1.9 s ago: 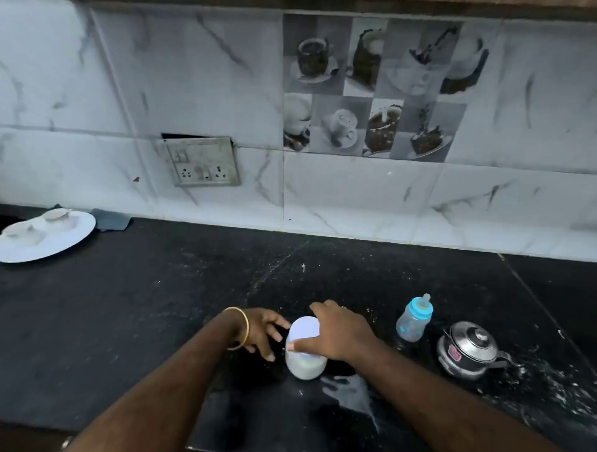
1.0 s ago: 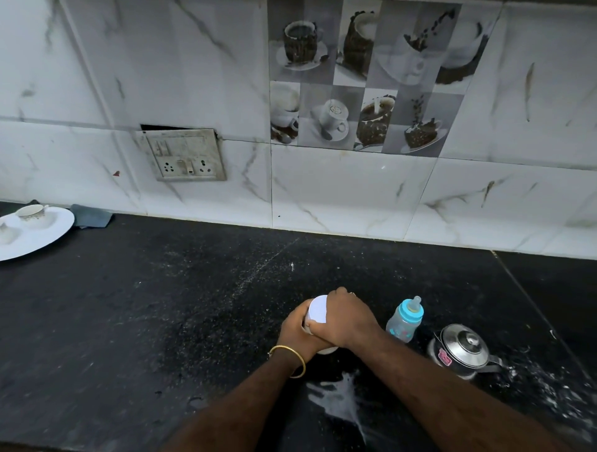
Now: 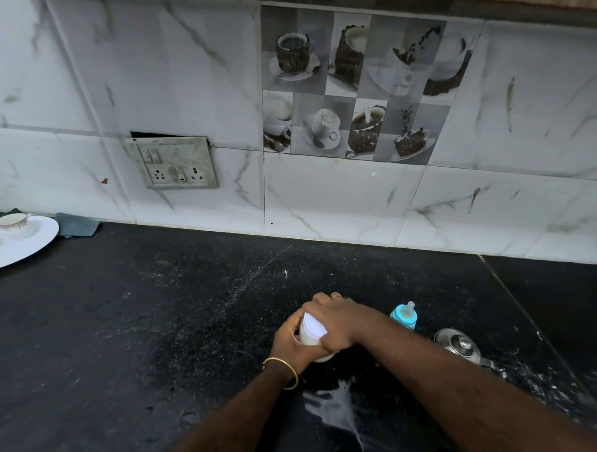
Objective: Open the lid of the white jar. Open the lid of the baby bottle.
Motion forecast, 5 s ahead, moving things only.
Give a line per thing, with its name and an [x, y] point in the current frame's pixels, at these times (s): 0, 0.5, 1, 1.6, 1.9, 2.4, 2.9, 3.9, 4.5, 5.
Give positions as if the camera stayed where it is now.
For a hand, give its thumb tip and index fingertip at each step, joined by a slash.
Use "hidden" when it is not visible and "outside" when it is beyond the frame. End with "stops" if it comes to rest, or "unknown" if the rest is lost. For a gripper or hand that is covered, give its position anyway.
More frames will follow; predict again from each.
round lavender jar lid: [315, 325] [315, 323] [317, 317] [334, 387] [294, 394] stops
clear baby bottle: [398, 325] [398, 325] [398, 325] [398, 325] [398, 325] [398, 325] [400, 331] [386, 338] [390, 341] [392, 331]
blue bottle cap with nipple: [405, 314] [405, 314] [405, 314] [405, 314] [405, 314] [405, 314] [408, 312] [393, 317] [398, 324] [409, 311]
left hand: [333, 351]/[317, 315] [337, 353]/[317, 315] [339, 356]/[319, 314] [268, 347]/[284, 315] [265, 338]/[279, 315] [332, 313]/[338, 289] [418, 348]/[389, 312] [412, 349]/[388, 326] [417, 362]/[399, 333] [420, 345]/[393, 318]
right hand: [320, 344]/[306, 308] [318, 342]/[304, 305] [311, 338]/[313, 305] [324, 418]/[337, 372] [286, 422]/[299, 367] [352, 359]/[350, 339] [400, 326]/[407, 309] [387, 328]/[389, 310] [390, 342]/[391, 322] [415, 332]/[399, 307]

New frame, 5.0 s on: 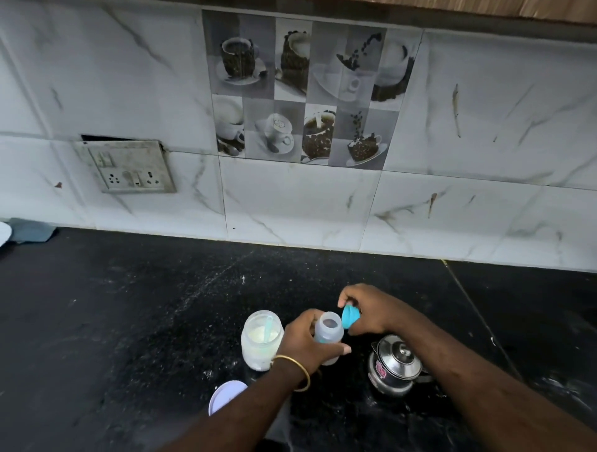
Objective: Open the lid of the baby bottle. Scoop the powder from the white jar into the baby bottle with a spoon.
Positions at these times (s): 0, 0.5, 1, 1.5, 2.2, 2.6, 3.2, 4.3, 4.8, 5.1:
clear baby bottle: [327, 335] [311, 310] [236, 282] [213, 288] [215, 286] [221, 284] [225, 280] [223, 286] [228, 283] [233, 283]
blue bottle cap with nipple: [350, 315] [343, 341] [331, 339] stops
small pale green measuring spoon: [268, 328] [268, 328] [268, 328] [266, 327] [263, 323] [270, 317] [275, 315] hidden [270, 320] [271, 321]
left hand: [353, 350]/[332, 322] [334, 322]/[310, 298] [260, 286]/[238, 267] [235, 292]/[218, 274] [237, 293]/[221, 272] [243, 290]/[227, 271] [247, 288]/[230, 266] [244, 294]/[229, 272] [248, 292]/[233, 271] [252, 292]/[239, 271]
right hand: [354, 336]/[342, 310] [355, 350]/[333, 332] [274, 309]/[271, 305] [270, 315]/[265, 311] [256, 326]/[267, 329] [279, 304]/[286, 314] [288, 305]/[290, 314] [255, 333]/[263, 334] [278, 310]/[286, 316] [282, 312]/[288, 321]

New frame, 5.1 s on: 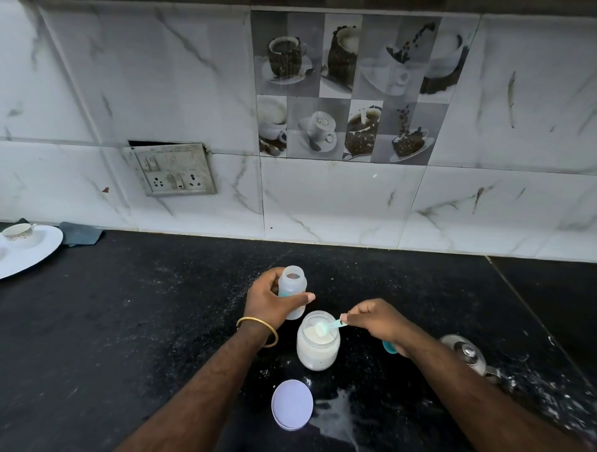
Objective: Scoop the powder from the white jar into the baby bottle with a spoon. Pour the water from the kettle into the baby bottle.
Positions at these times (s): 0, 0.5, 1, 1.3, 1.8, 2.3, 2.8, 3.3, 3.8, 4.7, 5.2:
clear baby bottle: [292, 290] [296, 286] [321, 288] [325, 287] [325, 292] [324, 291] [324, 288] [317, 283] [299, 288] [393, 363] [399, 362]
small pale green measuring spoon: [328, 326] [348, 290] [338, 261] [338, 269] [333, 277] [332, 277] [333, 273] [349, 266] [327, 327] [311, 328] [311, 328]
small steel kettle: [463, 358] [463, 358] [463, 358] [463, 358] [463, 358] [463, 358] [463, 358] [463, 358] [463, 358] [463, 358] outside
left hand: [312, 298]/[295, 277] [317, 295]/[299, 271] [343, 303]/[325, 275] [346, 301]/[330, 275] [347, 304]/[329, 278] [346, 304]/[329, 279] [346, 303]/[329, 277] [338, 298]/[322, 270] [318, 299]/[302, 274] [398, 382]/[400, 347] [417, 378]/[402, 347]
right hand: [339, 317]/[347, 325] [364, 284]/[365, 290] [357, 250]/[358, 261] [353, 264]/[353, 267] [350, 289]/[356, 289] [353, 292]/[357, 292] [356, 290]/[361, 293] [366, 273]/[361, 277] [325, 325]/[324, 317] [501, 372]/[500, 373] [484, 369]/[484, 390]

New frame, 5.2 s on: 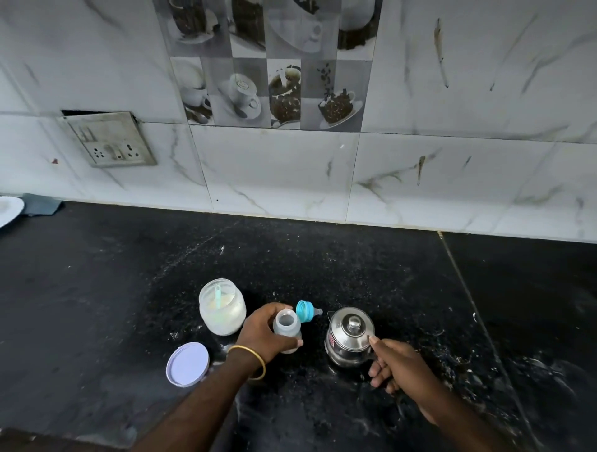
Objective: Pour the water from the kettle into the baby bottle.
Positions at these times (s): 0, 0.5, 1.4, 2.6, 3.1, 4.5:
clear baby bottle: [286, 329] [290, 328] [291, 302] [296, 308] [295, 310] [298, 315]
small steel kettle: [350, 336] [337, 338] [259, 292] [262, 275] [255, 277] [254, 280]
left hand: [301, 346]/[292, 316] [300, 349]/[295, 319] [297, 326]/[298, 296] [306, 333]/[302, 301] [307, 336]/[303, 300] [307, 338]/[303, 304]
right hand: [370, 339]/[368, 360] [368, 352]/[364, 370] [331, 293]/[362, 318] [312, 273]/[354, 278] [305, 273]/[344, 277] [296, 275]/[322, 274]

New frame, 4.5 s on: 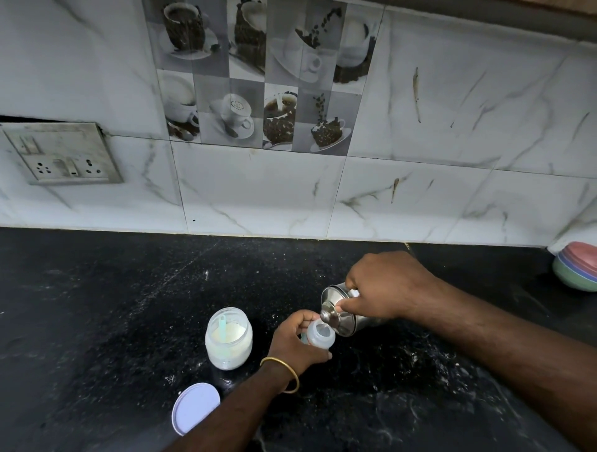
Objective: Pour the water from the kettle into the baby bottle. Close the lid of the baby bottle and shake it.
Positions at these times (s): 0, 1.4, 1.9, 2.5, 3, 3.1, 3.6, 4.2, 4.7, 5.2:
clear baby bottle: [317, 336] [314, 340] [315, 340] [316, 341] [312, 338] [313, 337] [315, 337] [307, 342] [299, 331] [303, 339]
blue bottle cap with nipple: [328, 328] [328, 328] [328, 328] [328, 328] [328, 328] [328, 328] [328, 328] [328, 328] [314, 331] [328, 312]
small steel kettle: [348, 310] [339, 307] [337, 306] [336, 306] [351, 315] [353, 318] [384, 354] [391, 345] stops
left hand: [331, 358]/[321, 325] [326, 362]/[316, 329] [327, 362]/[316, 328] [329, 363]/[317, 329] [324, 359]/[314, 326] [325, 359]/[313, 326] [329, 359]/[317, 329] [320, 363]/[310, 332] [309, 353]/[300, 319] [311, 360]/[310, 324]
right hand: [333, 297]/[356, 294] [325, 300]/[342, 290] [326, 299]/[346, 293] [325, 300]/[346, 293] [348, 300]/[385, 310] [354, 303]/[393, 317] [404, 338]/[416, 363] [411, 334]/[414, 343] [322, 348]/[303, 312] [329, 328]/[320, 300]

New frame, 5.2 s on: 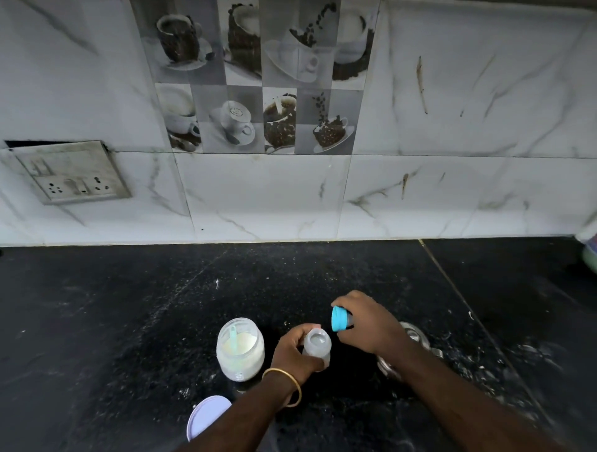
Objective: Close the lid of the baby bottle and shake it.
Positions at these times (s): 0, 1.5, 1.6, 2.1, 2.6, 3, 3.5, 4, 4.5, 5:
clear baby bottle: [316, 347] [325, 359] [325, 358] [324, 357] [323, 355] [328, 359] [332, 355] [328, 342] [357, 326] [387, 335]
blue bottle cap with nipple: [340, 319] [326, 343] [322, 340] [325, 340] [325, 338] [331, 343] [331, 329] [335, 315] [377, 308] [397, 306]
left hand: [325, 368]/[322, 332] [338, 371]/[330, 342] [338, 371]/[330, 343] [337, 372]/[329, 342] [339, 370]/[329, 338] [337, 374]/[336, 345] [344, 363]/[337, 346] [340, 355]/[338, 320] [376, 341]/[359, 322] [407, 346]/[401, 320]
right hand: [342, 335]/[332, 305] [328, 351]/[313, 332] [324, 348]/[320, 328] [323, 356]/[326, 332] [318, 357]/[320, 326] [308, 355]/[326, 326] [315, 337]/[312, 322] [316, 327]/[320, 302] [349, 309]/[362, 295] [359, 316]/[366, 313]

